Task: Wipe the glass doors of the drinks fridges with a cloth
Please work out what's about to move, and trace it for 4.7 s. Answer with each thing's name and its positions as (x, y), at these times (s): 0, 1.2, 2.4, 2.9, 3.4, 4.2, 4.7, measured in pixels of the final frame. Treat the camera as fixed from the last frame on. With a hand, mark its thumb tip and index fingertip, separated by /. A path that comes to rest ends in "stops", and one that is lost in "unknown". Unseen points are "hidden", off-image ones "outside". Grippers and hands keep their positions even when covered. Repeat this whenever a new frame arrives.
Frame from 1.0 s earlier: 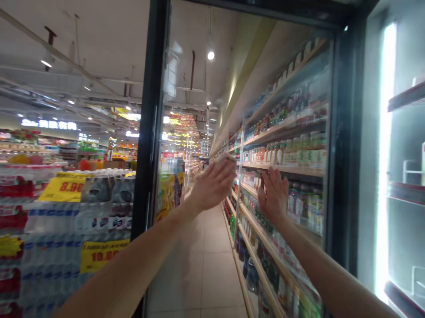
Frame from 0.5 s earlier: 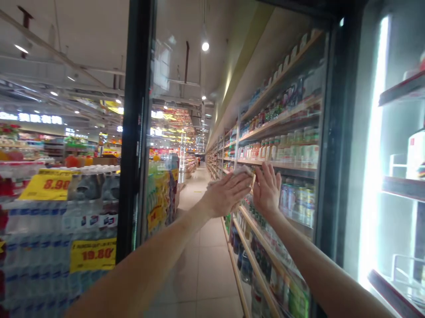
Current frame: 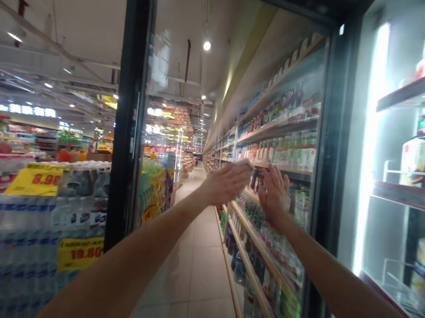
off-white cleaning cloth: (238, 174) (221, 154) (217, 153) (179, 179) (170, 203) (240, 222) (215, 222)
left hand: (237, 189)/(249, 178) (223, 167)/(230, 152) (221, 165)/(227, 149) (194, 196)/(193, 179) (189, 217)/(188, 199) (242, 236)/(247, 219) (218, 236)/(221, 219)

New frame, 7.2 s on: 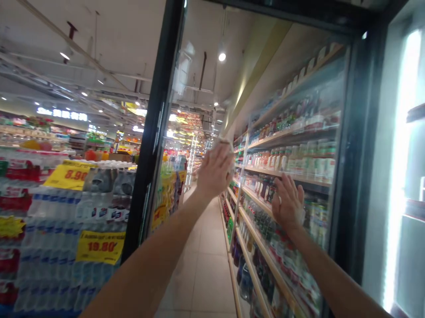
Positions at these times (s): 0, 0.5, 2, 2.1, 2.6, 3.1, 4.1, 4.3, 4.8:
off-white cleaning cloth: (221, 154) (200, 138) (219, 170) (189, 156) (231, 171) (227, 160) (237, 189) (292, 196) (317, 216)
left hand: (233, 172)/(236, 156) (224, 159)/(222, 142) (225, 186)/(231, 169) (209, 174)/(209, 155) (236, 187)/(242, 165) (205, 180)/(204, 159) (211, 200)/(209, 183) stops
right hand: (275, 193)/(274, 178) (275, 194)/(275, 177) (276, 194)/(274, 178) (275, 194)/(274, 178) (270, 193)/(270, 176) (221, 174)/(222, 162) (238, 203)/(235, 188) (275, 206)/(276, 191) (293, 221)/(297, 206)

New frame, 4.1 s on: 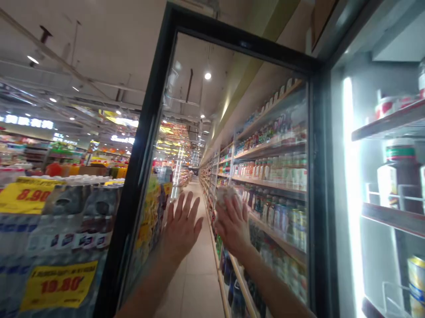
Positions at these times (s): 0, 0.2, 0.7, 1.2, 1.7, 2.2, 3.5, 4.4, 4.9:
off-white cleaning cloth: (226, 202) (276, 206) (298, 223) (276, 229) (274, 234) (252, 240) (255, 223) (249, 224) (271, 216)
left hand: (201, 216)/(199, 198) (202, 215)/(200, 198) (202, 215)/(200, 197) (203, 231)/(203, 213) stops
right hand: (228, 216)/(225, 201) (262, 216)/(262, 202) (278, 230)/(281, 215) (260, 241)/(261, 223) (265, 250)/(266, 231) (255, 259)/(250, 241) (259, 238)/(255, 221) (253, 238)/(247, 223) (261, 232)/(258, 216)

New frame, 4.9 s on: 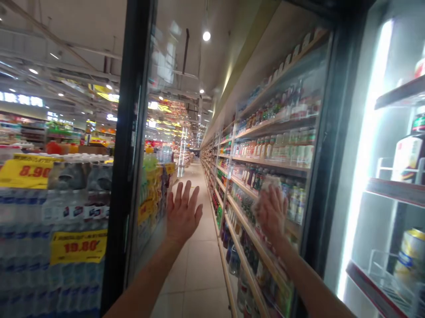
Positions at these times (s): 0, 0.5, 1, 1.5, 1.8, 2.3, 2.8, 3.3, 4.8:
off-white cleaning cloth: (269, 191) (284, 187) (260, 197) (251, 212) (286, 183) (254, 175) (266, 161) (253, 143) (280, 119)
left hand: (199, 204)/(198, 186) (200, 204)/(199, 188) (198, 204)/(198, 187) (198, 204)/(198, 187) (197, 203)/(197, 187) (198, 204)/(197, 187) (197, 198)/(197, 181) (192, 155)/(183, 133) (190, 156)/(184, 136)
right hand: (258, 206)/(256, 192) (264, 202)/(266, 187) (250, 216)/(250, 199) (250, 227)/(248, 211) (264, 201)/(267, 185) (259, 187)/(256, 173) (260, 176)/(256, 162) (257, 155)/(250, 142) (261, 132)/(262, 115)

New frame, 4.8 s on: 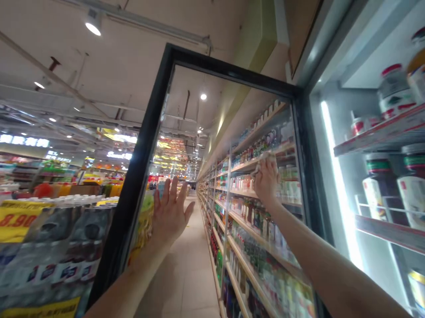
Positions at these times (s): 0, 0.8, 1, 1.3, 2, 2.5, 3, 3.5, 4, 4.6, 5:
off-white cleaning cloth: (266, 164) (263, 170) (231, 183) (262, 175) (259, 190) (265, 183) (217, 191) (222, 200) (230, 226) (167, 213) (174, 227)
left hand: (191, 201)/(186, 183) (192, 201)/(186, 181) (192, 201)/(186, 182) (192, 201)/(186, 183) (192, 201)/(186, 183) (191, 201)/(186, 184) (227, 205)/(224, 188) (228, 216)/(230, 197) (225, 240)/(229, 223) (184, 237)/(189, 218) (182, 260)/(190, 240)
right hand: (253, 175)/(251, 160) (252, 184)/(250, 169) (233, 199)/(227, 184) (249, 191)/(247, 175) (254, 207)/(250, 193) (251, 197)/(250, 182) (248, 200)/(250, 182) (249, 202)/(250, 186) stops

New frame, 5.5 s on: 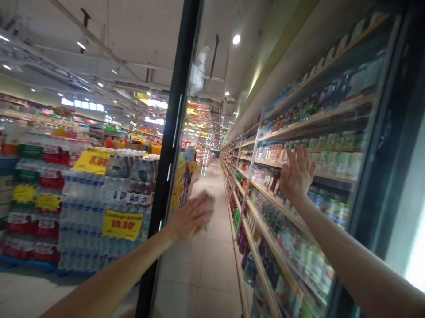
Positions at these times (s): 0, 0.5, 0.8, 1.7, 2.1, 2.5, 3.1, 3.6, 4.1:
off-white cleaning cloth: (204, 206) (254, 214) (251, 186) (240, 153) (237, 149) (224, 137) (241, 140) (257, 173) (198, 182)
left hand: (201, 221)/(210, 208) (248, 221)/(259, 211) (248, 201)/(259, 188) (238, 171)/(245, 157) (239, 165)/(243, 149) (232, 155)/(234, 138) (246, 155)/(247, 137) (248, 182)/(258, 168) (203, 198)/(209, 183)

